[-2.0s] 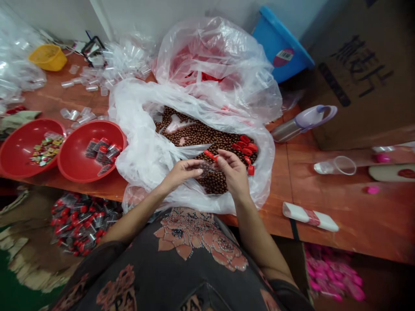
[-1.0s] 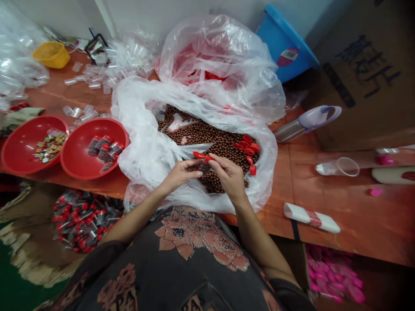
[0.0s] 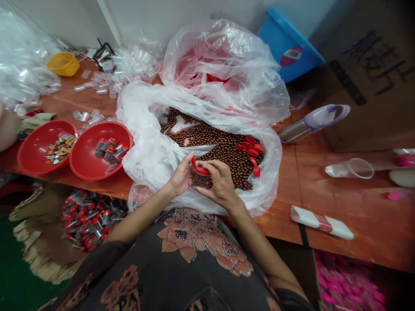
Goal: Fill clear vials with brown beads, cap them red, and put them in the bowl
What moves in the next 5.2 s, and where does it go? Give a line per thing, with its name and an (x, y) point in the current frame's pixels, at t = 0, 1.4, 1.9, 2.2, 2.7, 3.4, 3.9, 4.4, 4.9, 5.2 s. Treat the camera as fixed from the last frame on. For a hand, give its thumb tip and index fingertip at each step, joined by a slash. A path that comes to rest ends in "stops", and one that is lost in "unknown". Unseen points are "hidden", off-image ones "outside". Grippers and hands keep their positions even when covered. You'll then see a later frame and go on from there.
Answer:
clear plastic vial: (202, 180) (195, 180) (193, 183) (191, 182) hidden hidden hidden hidden hidden hidden
red flip cap: (201, 170) (193, 170) (193, 173) (190, 174) hidden hidden hidden hidden hidden hidden
clear plastic vial: hidden hidden hidden hidden hidden hidden (165, 111) (198, 135) (211, 134) (208, 135)
red flip cap: (257, 172) (257, 172) (257, 172) (257, 172) (257, 172) (257, 172) (253, 167) (249, 162) (251, 160) (242, 164)
left hand: (195, 152)/(212, 165) (190, 157)/(203, 160) (193, 161)/(202, 166) (187, 162)/(193, 162) (101, 130)/(109, 134) (173, 109)/(169, 109) (170, 114)/(165, 108) (199, 138)/(198, 135) (213, 139)/(210, 134) (209, 139)/(209, 130)
right hand: (197, 185)/(203, 163) (196, 186)/(197, 167) (189, 188)/(190, 165) (187, 188)/(187, 167) (191, 179)/(189, 160) (211, 175)/(207, 164) (238, 164)/(237, 156) (249, 164)/(247, 158) (250, 163)/(252, 152) (243, 161)/(246, 153)

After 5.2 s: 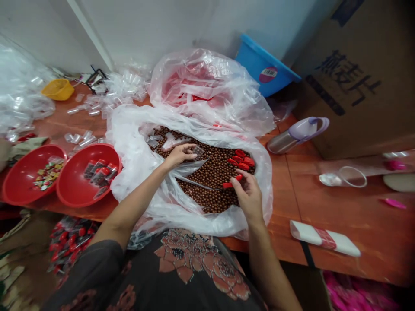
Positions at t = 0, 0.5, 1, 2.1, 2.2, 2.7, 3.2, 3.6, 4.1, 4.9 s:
clear plastic vial: (197, 152) (184, 170) (186, 179) (188, 188) (189, 188) (190, 192) (192, 196) (190, 195) (191, 193) (187, 187)
red flip cap: (232, 181) (213, 177) (206, 175) (199, 174) (195, 177) (197, 176) (198, 178) (201, 179) (201, 185) (203, 175)
left hand: (198, 157)/(198, 147) (188, 178)/(186, 167) (185, 188)/(185, 174) (184, 191)/(188, 183) (184, 192)/(188, 184) (187, 197)/(190, 187) (187, 207)/(193, 191) (188, 207)/(191, 190) (188, 201)/(188, 189) (185, 197)/(184, 184)
right hand: (233, 178)/(236, 170) (219, 178)/(219, 174) (211, 181)/(211, 177) (201, 179)/(199, 167) (199, 180)/(197, 166) (202, 179)/(200, 165) (201, 181)/(198, 168) (204, 182)/(201, 171) (204, 185)/(202, 172) (204, 181)/(203, 169)

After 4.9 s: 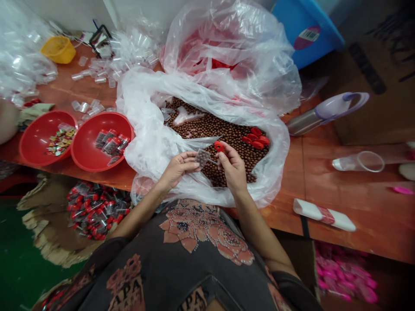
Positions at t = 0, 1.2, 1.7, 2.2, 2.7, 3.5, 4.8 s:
clear plastic vial: (202, 158) (206, 167) (207, 171) (206, 173) (204, 166) (202, 170) (197, 173)
red flip cap: (219, 147) (214, 157) (215, 163) (216, 166) (221, 156) (206, 162) (198, 164)
left hand: (200, 167)/(199, 156) (204, 172)/(207, 162) (203, 176)/(207, 167) (203, 177)/(207, 168) (204, 173)/(203, 162) (200, 158)/(205, 157) (195, 154)/(202, 148)
right hand: (220, 153)/(219, 142) (210, 161)/(211, 155) (209, 168)/(206, 159) (210, 169)/(206, 163) (221, 156)/(216, 150) (198, 179)/(201, 155) (191, 179)/(197, 161)

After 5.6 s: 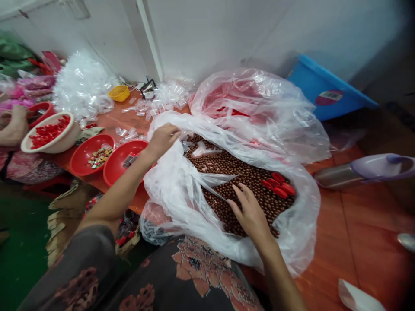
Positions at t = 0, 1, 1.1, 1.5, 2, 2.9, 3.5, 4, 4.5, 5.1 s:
clear plastic vial: hidden (226, 159) (228, 160) (226, 163) (223, 173) (229, 191) (228, 195) (226, 198) (225, 203) (219, 207)
red flip cap: hidden (272, 191) (273, 192) (266, 202) (256, 195) (239, 185) (232, 187) (232, 194) (232, 193) (228, 196)
left hand: (177, 136)/(179, 138) (233, 169)/(230, 163) (233, 169)/(232, 162) (227, 167)/(227, 158) (223, 181)/(225, 167) (227, 200)/(232, 184) (226, 203)/(232, 187) (224, 206)/(231, 193) (225, 193)/(233, 193) (222, 187)/(233, 187)
right hand: (230, 200)/(232, 185) (268, 191)/(268, 186) (269, 192)/(270, 184) (260, 200)/(260, 198) (257, 201)/(258, 189) (244, 189)/(240, 180) (239, 202)/(232, 190) (245, 205)/(234, 198) (220, 208)/(227, 186) (227, 203)/(233, 186)

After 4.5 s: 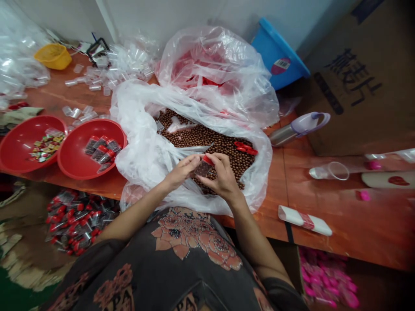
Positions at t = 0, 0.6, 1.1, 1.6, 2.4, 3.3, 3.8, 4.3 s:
red flip cap: (207, 160) (205, 163) (199, 166) hidden hidden hidden hidden hidden
clear plastic vial: hidden hidden hidden hidden (174, 129) (197, 136) (204, 144) (201, 153)
red flip cap: hidden hidden hidden hidden (238, 149) (228, 167) (227, 157) (226, 157)
left hand: (202, 160)/(209, 160) (198, 156)/(208, 156) (199, 154)/(206, 159) (100, 114)/(108, 124) (172, 133)/(171, 126) (202, 140)/(201, 139) (202, 148)/(204, 142) (200, 158)/(203, 149)
right hand: (199, 175)/(203, 154) (204, 169)/(208, 154) (190, 178)/(195, 158) (210, 163)/(216, 145) (235, 152)/(235, 150) (230, 170)/(226, 162) (226, 160)/(227, 151) (223, 160)/(225, 148)

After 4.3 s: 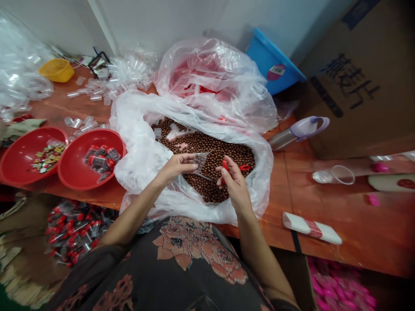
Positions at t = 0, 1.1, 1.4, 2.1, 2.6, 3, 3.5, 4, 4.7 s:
clear plastic vial: (200, 161) (200, 171) (199, 171) (202, 178) (203, 181) (200, 180) (198, 180) (198, 181) (193, 189)
red flip cap: (225, 164) (212, 162) (224, 158) (226, 167) (211, 172) (205, 173) (199, 172) (205, 175) (194, 179)
left hand: (199, 166)/(202, 157) (198, 178)/(204, 168) (197, 180)/(203, 169) (200, 184)/(205, 175) (201, 187)/(205, 175) (200, 184)/(204, 174) (199, 178)/(200, 166) (202, 180)/(203, 170) (194, 167)/(199, 164)
right hand: (223, 168)/(224, 155) (210, 165)/(208, 150) (219, 162)/(219, 151) (227, 162)/(223, 159) (217, 171)/(224, 171) (206, 184)/(205, 171) (196, 190)/(200, 171) (211, 173)/(216, 167) (190, 190)/(191, 174)

